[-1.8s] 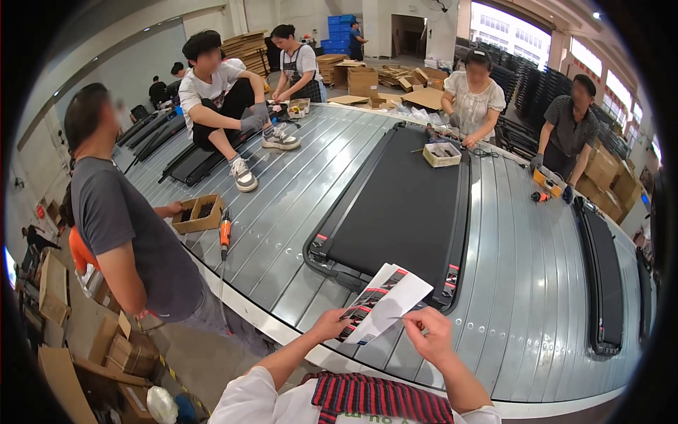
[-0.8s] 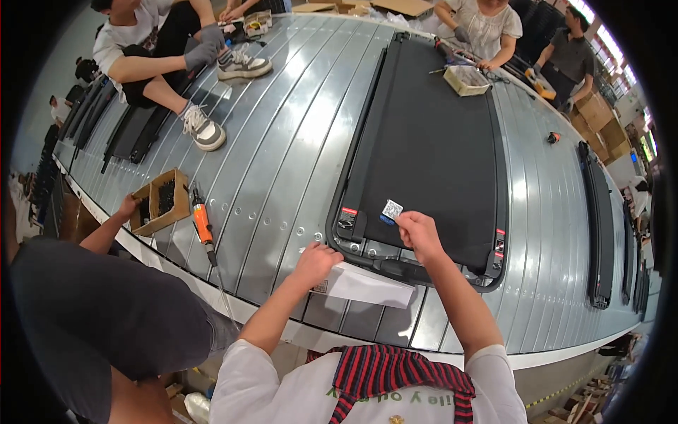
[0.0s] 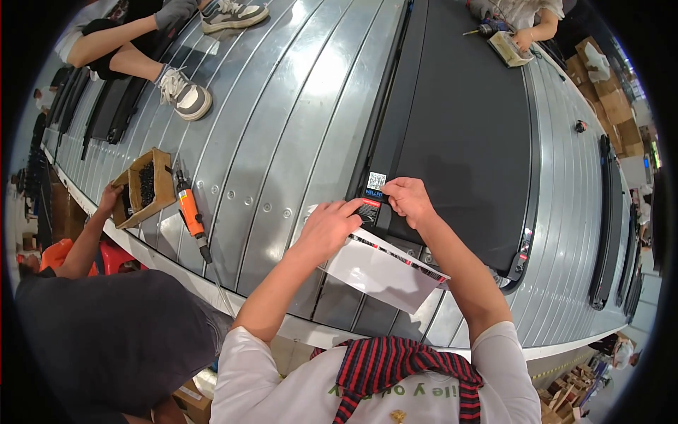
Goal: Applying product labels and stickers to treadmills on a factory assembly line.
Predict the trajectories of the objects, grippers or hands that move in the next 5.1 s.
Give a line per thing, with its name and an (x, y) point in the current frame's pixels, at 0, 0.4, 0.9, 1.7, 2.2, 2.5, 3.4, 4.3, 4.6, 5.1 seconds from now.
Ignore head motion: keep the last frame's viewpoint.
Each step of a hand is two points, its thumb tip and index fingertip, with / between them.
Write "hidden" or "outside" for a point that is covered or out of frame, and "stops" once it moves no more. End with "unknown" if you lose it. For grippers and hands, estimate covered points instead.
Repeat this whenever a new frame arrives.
bunch of white sticker sheets with red-black labels: (379, 268) (379, 267) (379, 265) (379, 267) (395, 294) (401, 327) (476, 314) (427, 308) (424, 289) (397, 257)
left hand: (351, 229)/(354, 225) (349, 227)/(353, 224) (356, 223)/(358, 220) (354, 221)/(358, 217) (351, 270)/(355, 268) (357, 314)/(362, 311) (432, 356)/(433, 342) (388, 307)/(399, 303) (377, 276)/(383, 272) (366, 219)/(371, 213)
right hand: (384, 188)/(384, 192) (383, 189)/(383, 193) (385, 190)/(383, 194) (382, 189)/(389, 189) (367, 219)/(369, 196) (366, 201)/(372, 176) (488, 322)/(475, 310) (488, 302)/(474, 304) (497, 297)/(497, 293) (390, 184)/(385, 164)

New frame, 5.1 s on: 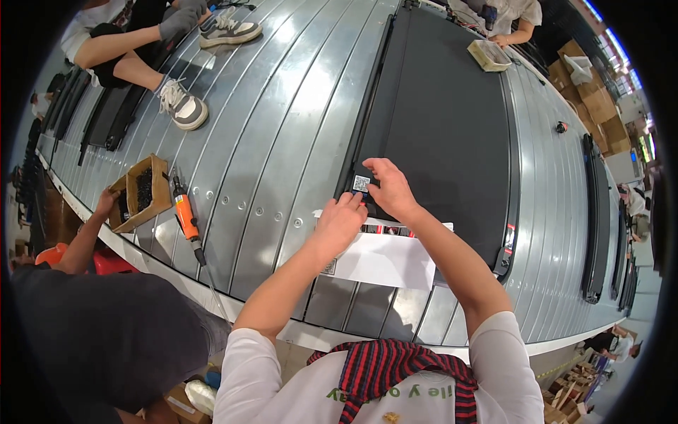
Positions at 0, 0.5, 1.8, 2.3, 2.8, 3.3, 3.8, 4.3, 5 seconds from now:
bunch of white sticker sheets with red-black labels: (383, 254) (380, 257) (369, 260) (401, 285) (420, 297) (373, 264) (368, 265) stops
small white and blue QR code sticker: (360, 187) (361, 185) (368, 194) (366, 230) (376, 235) (361, 188) stops
left hand: (353, 220)/(357, 214) (358, 222)/(359, 217) (335, 234)/(338, 229) (351, 253)/(363, 252) (369, 271)/(371, 267) (330, 234)/(336, 232) (334, 230)/(334, 229) (337, 223)/(336, 224) (340, 221)/(341, 220)
right hand: (374, 186)/(369, 167) (372, 185)/(366, 167) (379, 187)/(376, 178) (404, 202)/(402, 187) (389, 231)/(389, 235) (370, 193)/(371, 198) unknown

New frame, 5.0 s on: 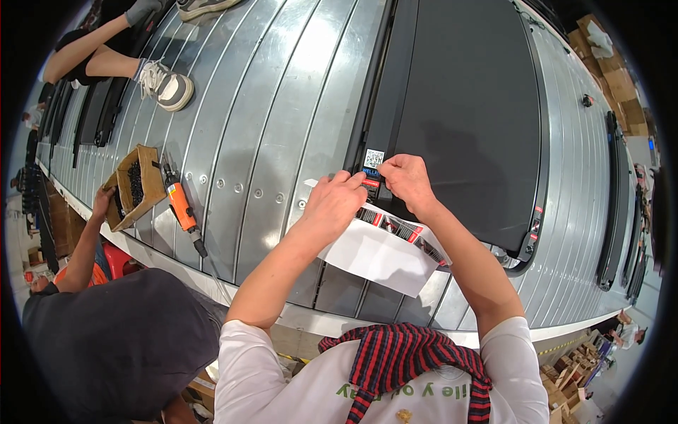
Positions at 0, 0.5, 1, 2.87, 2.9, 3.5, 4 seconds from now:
bunch of white sticker sheets with red-black labels: (378, 251) (379, 251) (388, 293) (539, 328) (539, 328) (544, 313) (534, 360)
left hand: (351, 203)/(352, 201) (350, 201)/(352, 199) (342, 278)/(343, 276) (516, 344)/(520, 334) (518, 344)/(521, 334) (519, 338)/(516, 319) (527, 366)/(525, 352)
right hand: (384, 170)/(383, 174) (386, 168)/(400, 172) (385, 183)/(386, 166) (534, 343)/(543, 326) (534, 342)/(543, 325) (522, 348)/(527, 333) (527, 368)/(537, 360)

